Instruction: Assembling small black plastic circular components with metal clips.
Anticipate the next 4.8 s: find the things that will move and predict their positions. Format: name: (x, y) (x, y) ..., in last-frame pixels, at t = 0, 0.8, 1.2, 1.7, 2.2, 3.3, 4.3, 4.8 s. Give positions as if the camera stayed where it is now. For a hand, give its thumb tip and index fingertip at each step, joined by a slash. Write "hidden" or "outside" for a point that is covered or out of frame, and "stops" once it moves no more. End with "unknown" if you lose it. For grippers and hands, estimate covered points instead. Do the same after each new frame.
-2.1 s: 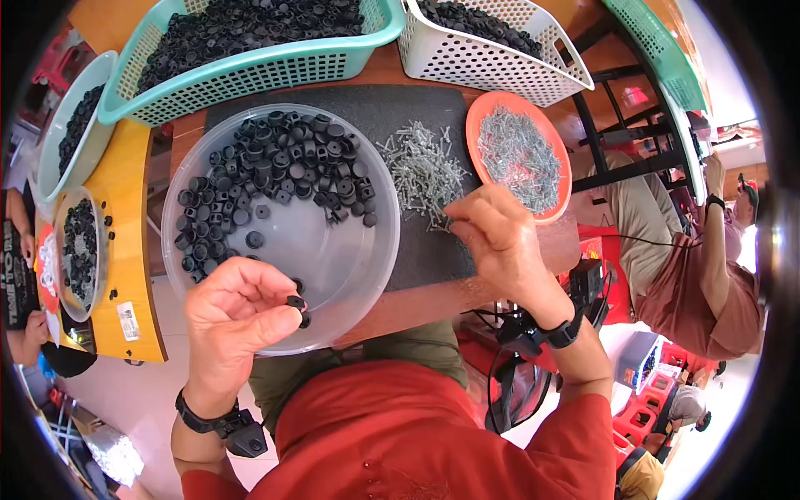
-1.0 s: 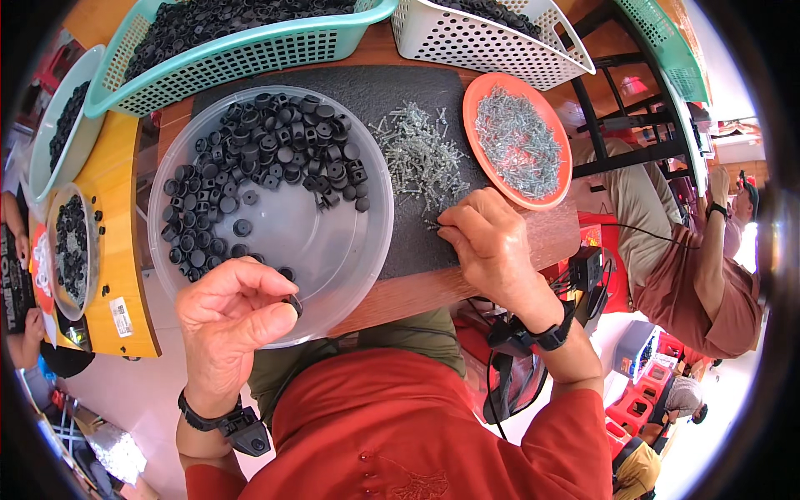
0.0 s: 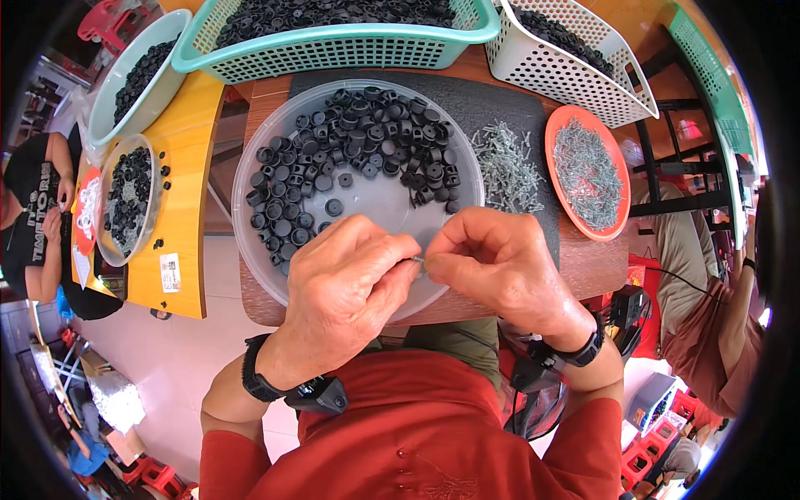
small black plastic disc cap: hidden (386, 258) (381, 255) (389, 259) (367, 237) (333, 226) (342, 211) (358, 237)
small metal pin: (418, 259) (425, 243) hidden hidden hidden (345, 222) hidden hidden
black plastic round housing: hidden hidden hidden hidden hidden hidden (369, 218) (391, 232)
left hand: (405, 265)/(412, 252) (381, 257)/(381, 241) (372, 250)/(372, 234) (386, 263)/(383, 238) (362, 237)/(360, 226) (325, 227)/(326, 214) (331, 214)/(332, 200) (352, 242)/(348, 224)
right hand: (439, 262)/(440, 261) (441, 241)/(439, 227) (411, 264)/(412, 243) (407, 262)/(411, 246) (424, 220)/(429, 208) (415, 164)/(404, 154) (382, 237)/(372, 208) (402, 247)/(395, 214)

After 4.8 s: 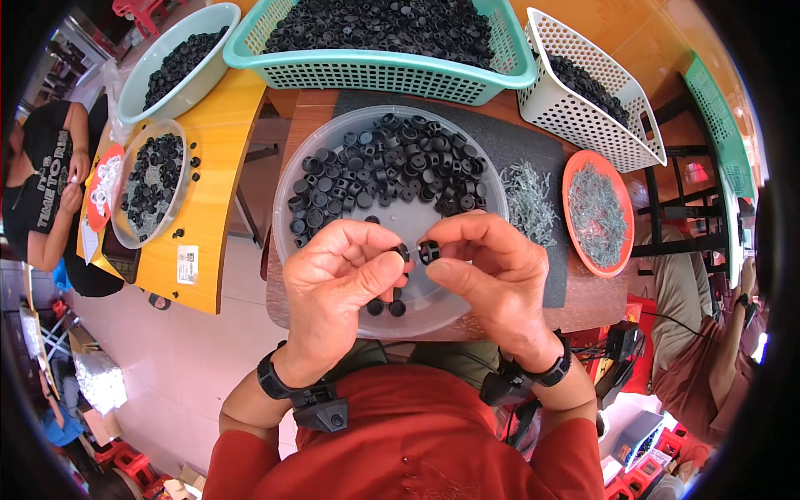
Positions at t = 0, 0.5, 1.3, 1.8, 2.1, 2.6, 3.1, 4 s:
small black plastic disc cap: (400, 252) (422, 261) (423, 260) (423, 267) hidden hidden hidden hidden
black plastic round housing: (429, 251) (439, 260) (435, 260) (431, 263) (428, 266) (425, 269) (424, 273) (422, 285)
left hand: (395, 257)/(391, 240) (418, 271)/(406, 252) (425, 271)/(411, 253) (424, 285)/(417, 243) (428, 290)/(419, 247) (429, 291)/(416, 253) (428, 294)/(419, 257) (430, 302)/(402, 280)
right hand: (437, 266)/(435, 236) (445, 273)/(444, 237) (439, 276)/(443, 239) (438, 279)/(436, 254) (437, 277)/(437, 254) (438, 277)/(438, 258) (433, 281)/(436, 262) (432, 295)/(431, 278)

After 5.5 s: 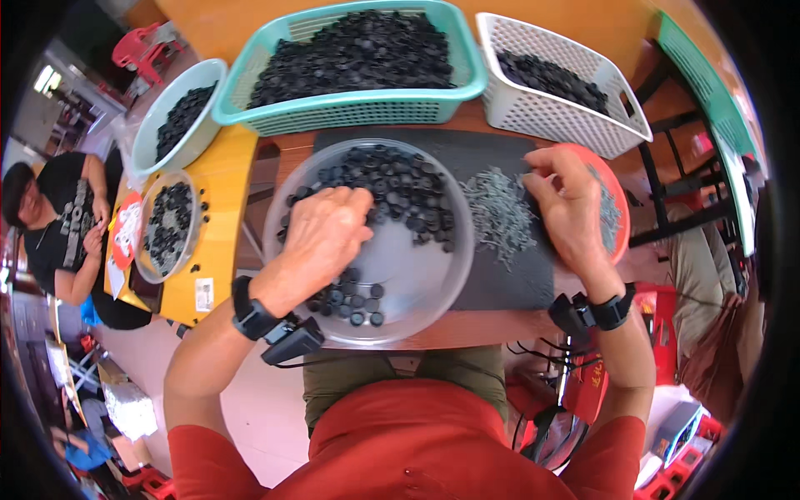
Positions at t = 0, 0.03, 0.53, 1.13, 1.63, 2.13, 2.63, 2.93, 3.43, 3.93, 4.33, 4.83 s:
small black plastic disc cap: hidden hidden (361, 244) (390, 294) (394, 298) (398, 299) (394, 298) (391, 298) (391, 300) (389, 289) (389, 290) (343, 264)
small metal pin: hidden hidden hidden hidden (410, 290) (406, 300) hidden hidden hidden hidden hidden (352, 258)
left hand: (362, 230)/(360, 212) (363, 230)/(359, 213) (360, 255)/(371, 222) (384, 300)/(394, 272) (397, 315)/(393, 265) (401, 317)/(398, 267) (398, 313)/(393, 271) (391, 312)/(396, 276) (394, 308)/(401, 266) (386, 300)/(384, 270) (386, 294)/(382, 279) (337, 262)/(335, 251)
right hand: (535, 177)/(537, 158) (536, 189)/(538, 173) (517, 276)/(523, 264) (515, 275)/(520, 270) (424, 302)/(410, 290) (413, 303)/(417, 291) (422, 305)/(417, 294) (418, 319)/(415, 294) (420, 313)/(409, 295) (406, 295)/(406, 285) (401, 296)/(404, 287) (400, 232)/(402, 221)

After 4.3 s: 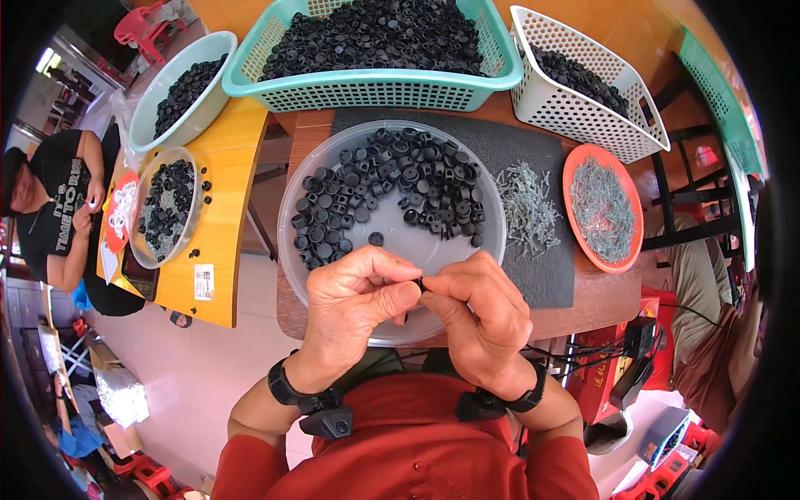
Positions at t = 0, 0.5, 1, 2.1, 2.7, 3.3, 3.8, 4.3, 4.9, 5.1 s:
small black plastic disc cap: (419, 285) (371, 256) (367, 240) (389, 266) (403, 272) (404, 273) (407, 276) hidden hidden hidden
small metal pin: hidden (381, 249) (377, 242) (403, 264) (416, 272) hidden hidden hidden hidden hidden
black plastic round housing: hidden hidden (406, 232) (418, 259) (419, 270) (418, 268) (418, 268) (412, 273) stops
left hand: (416, 290)/(412, 273) (364, 254)/(361, 241) (361, 250)/(358, 237) (382, 270)/(376, 251) (401, 288)/(394, 265) (410, 288)/(398, 268) (413, 288)/(400, 271) (414, 296)/(409, 253) (417, 298)/(409, 257) (420, 297)/(411, 262)
right hand: (431, 292)/(438, 283) (425, 223)/(429, 211) (421, 244)/(421, 233) (426, 271)/(425, 244) (432, 274)/(420, 247) (432, 272)/(425, 248) (431, 269)/(427, 246) (428, 272)/(427, 256) (424, 277)/(420, 266) (424, 278)/(420, 267)

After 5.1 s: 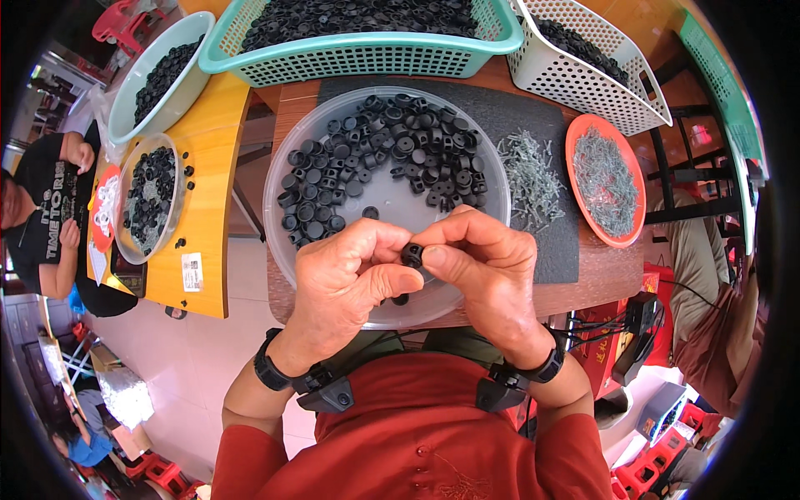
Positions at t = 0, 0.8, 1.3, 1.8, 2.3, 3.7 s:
black plastic round housing: (412, 255) (412, 256) (415, 261) (457, 211) hidden hidden
left hand: (424, 278)/(412, 240) (425, 276)/(403, 249) (423, 271)/(400, 253) (412, 241)/(410, 242) (349, 208)/(350, 188) (412, 252)/(409, 236)
right hand: (426, 256)/(422, 245) (427, 258)/(426, 250) (440, 262)/(433, 254) (461, 233)/(468, 204) (594, 71)/(601, 52) (534, 235)/(540, 236)

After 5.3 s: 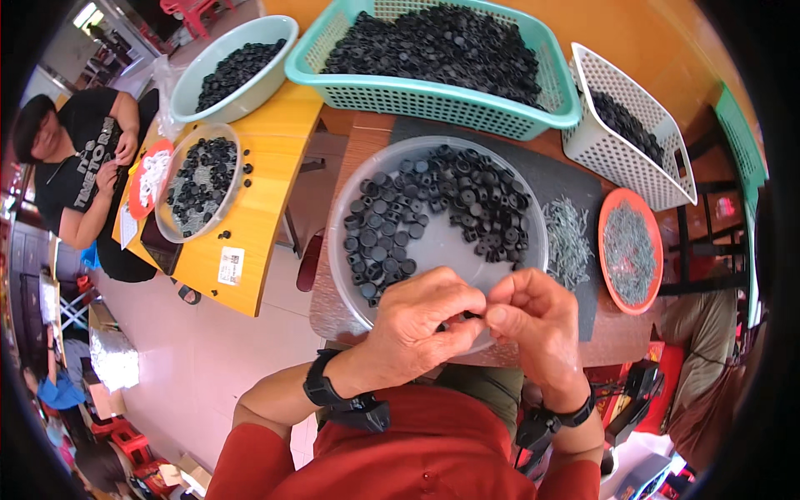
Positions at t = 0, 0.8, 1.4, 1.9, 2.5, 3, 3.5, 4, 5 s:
small black plastic disc cap: (470, 314) (466, 306) (464, 312) (464, 303) (475, 314) (470, 302) (459, 294) (442, 277) (444, 281)
small metal pin: hidden (476, 312) (476, 312) (477, 303) hidden hidden (473, 297) (451, 277) (456, 282)
left hand: (474, 323)/(481, 308) (458, 319)/(465, 288) (461, 325)/(459, 302) (464, 320)/(456, 287) (474, 313)/(463, 276) (469, 305)/(469, 294) (457, 300)/(459, 286) (434, 281)/(434, 265) (437, 289)/(438, 270)
right hand: (490, 312)/(495, 296) (491, 310)/(503, 291) (488, 311)/(495, 305) (483, 315)/(494, 300) (475, 323)/(479, 290) (482, 316)/(491, 286) (493, 299)/(497, 278) (478, 250)/(477, 239) (481, 304)/(488, 277)

